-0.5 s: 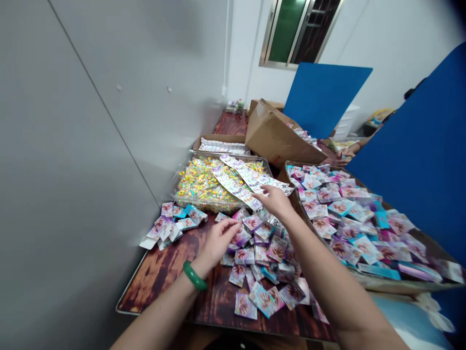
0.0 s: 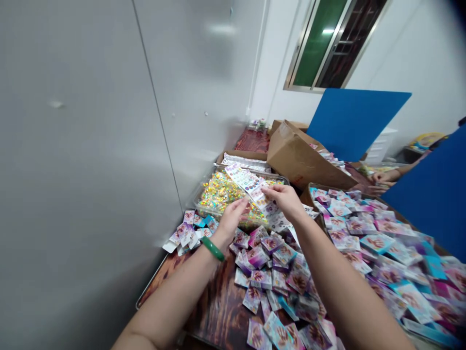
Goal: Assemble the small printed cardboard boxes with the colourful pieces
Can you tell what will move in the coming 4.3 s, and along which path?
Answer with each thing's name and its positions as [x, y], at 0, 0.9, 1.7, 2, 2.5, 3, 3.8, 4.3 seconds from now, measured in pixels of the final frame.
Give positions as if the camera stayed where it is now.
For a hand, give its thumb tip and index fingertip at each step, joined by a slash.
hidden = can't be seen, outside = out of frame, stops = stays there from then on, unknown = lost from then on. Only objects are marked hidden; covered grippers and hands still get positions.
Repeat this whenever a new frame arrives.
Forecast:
long white sticker strip: [251, 187] [246, 235] [250, 219] [246, 232] [252, 258] [259, 253] [267, 231] [252, 256]
small packet of colourful pieces: hidden hidden hidden hidden hidden hidden [249, 223] [254, 257]
left hand: [249, 201]/[251, 204] [248, 201]/[247, 211] [248, 223]/[247, 230] [250, 233]/[248, 220] [229, 206]/[228, 209] [223, 198]/[221, 196] [245, 217]/[246, 217] [221, 232]/[219, 229]
right hand: [261, 189]/[263, 197] [252, 213]/[244, 197] [249, 232]/[255, 208] [260, 226]/[257, 225] [254, 259]/[249, 263] [258, 257]/[254, 257] [261, 232]/[259, 234] [250, 256]/[251, 258]

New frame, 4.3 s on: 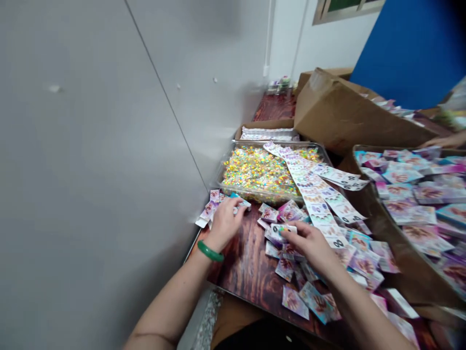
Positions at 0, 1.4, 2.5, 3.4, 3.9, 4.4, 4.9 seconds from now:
small pink printed box: hidden [249, 216] [277, 237] [275, 231] [272, 235] [271, 235] [269, 232]
left hand: [245, 207]/[243, 204] [247, 216]/[245, 204] [283, 241]/[283, 235] [275, 231]/[279, 227] [269, 221]/[277, 233] [267, 218]/[274, 238] [265, 214]/[267, 234]
right hand: [280, 229]/[280, 231] [279, 225]/[278, 220] [288, 231]/[281, 231] [284, 231]/[278, 223] [281, 235]/[277, 232] [279, 232]/[279, 233] [277, 230]/[275, 232]

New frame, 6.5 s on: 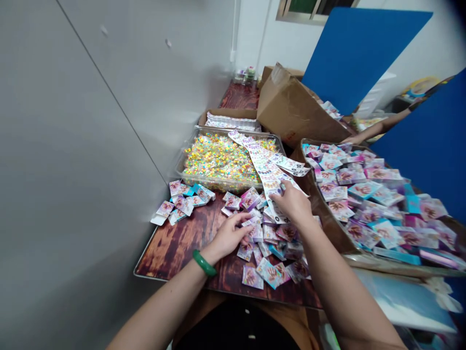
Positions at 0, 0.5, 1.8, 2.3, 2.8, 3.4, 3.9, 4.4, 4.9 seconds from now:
long white sticker strip: [268, 182] [256, 230] [246, 223] [252, 221] [263, 204] [242, 212] [251, 217] [242, 219] [241, 217]
small pink printed box: hidden hidden hidden hidden hidden hidden [177, 194] [222, 231] [233, 229]
left hand: [253, 228]/[250, 217] [249, 203]/[254, 206] [243, 223]/[243, 226] [215, 163]/[211, 159] [226, 173]/[227, 162] [231, 206]/[230, 203] [187, 212]/[192, 197] [218, 223]/[226, 220] [235, 223]/[239, 221]
right hand: [273, 194]/[282, 182] [267, 226]/[272, 233] [248, 228]/[241, 221] [255, 227]/[249, 226] [262, 205]/[260, 201] [238, 215]/[237, 214] [247, 219]/[248, 218] [243, 219]/[239, 216] [247, 223]/[241, 221]

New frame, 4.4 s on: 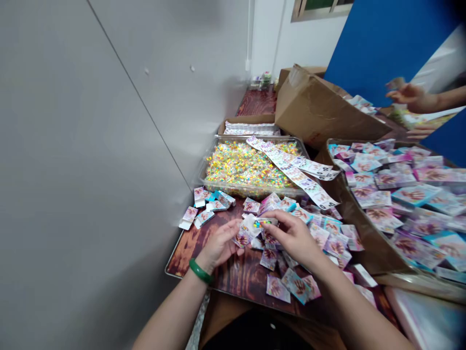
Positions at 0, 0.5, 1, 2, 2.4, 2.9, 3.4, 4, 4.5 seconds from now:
small pink printed box: [244, 234] [255, 233] [256, 231] [259, 220] [263, 218] [256, 221] [258, 224] [259, 226] [257, 221]
left hand: [240, 226]/[248, 225] [257, 228]/[261, 225] [258, 227]/[261, 223] [259, 218]/[261, 214] [262, 220]/[265, 212] [251, 207]/[264, 210] [256, 209]/[269, 216] [262, 217]/[267, 215] [268, 233]/[263, 217]
right hand: [265, 224]/[261, 220] [269, 228]/[263, 226] [266, 226]/[261, 218] [260, 218]/[258, 197] [265, 220]/[265, 217] [263, 223]/[257, 220] [266, 221]/[262, 224] [269, 229]/[259, 221] [267, 220]/[265, 223]

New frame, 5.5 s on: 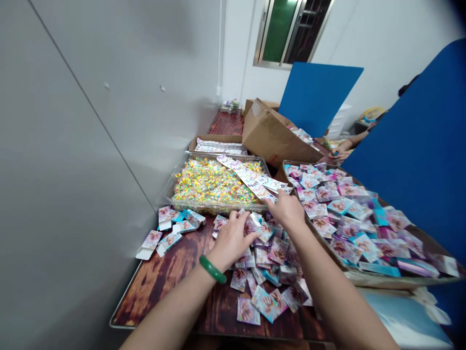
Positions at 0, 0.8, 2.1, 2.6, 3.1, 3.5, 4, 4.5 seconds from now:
long white sticker strip: [253, 182] [245, 235] [228, 232] [239, 248] [243, 248] [248, 234] [237, 238] [232, 276]
small packet of colourful pieces: hidden hidden hidden hidden hidden [199, 192] [235, 239] [230, 278]
left hand: [261, 238]/[253, 216] [251, 212]/[241, 190] [227, 239]/[224, 235] [208, 206]/[210, 208] [200, 197]/[199, 198] [208, 187]/[201, 188] [235, 238]/[235, 235] [190, 222]/[196, 219]
right hand: [265, 201]/[275, 196] [266, 226]/[267, 213] [237, 230]/[229, 231] [240, 248]/[236, 251] [244, 248]/[239, 247] [246, 234]/[244, 231] [240, 237]/[232, 238] [233, 275]/[232, 281]

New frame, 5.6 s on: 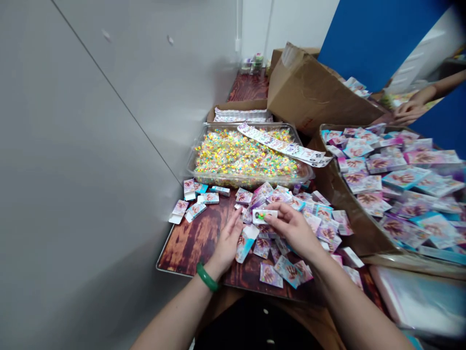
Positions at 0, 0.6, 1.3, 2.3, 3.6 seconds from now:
long white sticker strip: [265, 216] [258, 227] [260, 222] hidden hidden
small packet of colourful pieces: [261, 217] [254, 229] [257, 226] hidden hidden
small blue printed box: [245, 244] [248, 232] [248, 229] [250, 221] [253, 217]
left hand: [243, 221]/[243, 210] [244, 215]/[249, 213] [245, 211]/[250, 211] [249, 214]/[252, 214] [250, 216]/[253, 211]
right hand: [263, 218]/[264, 213] [257, 227]/[256, 220] [258, 222]/[260, 216] [258, 213]/[252, 213] [258, 215]/[252, 211]

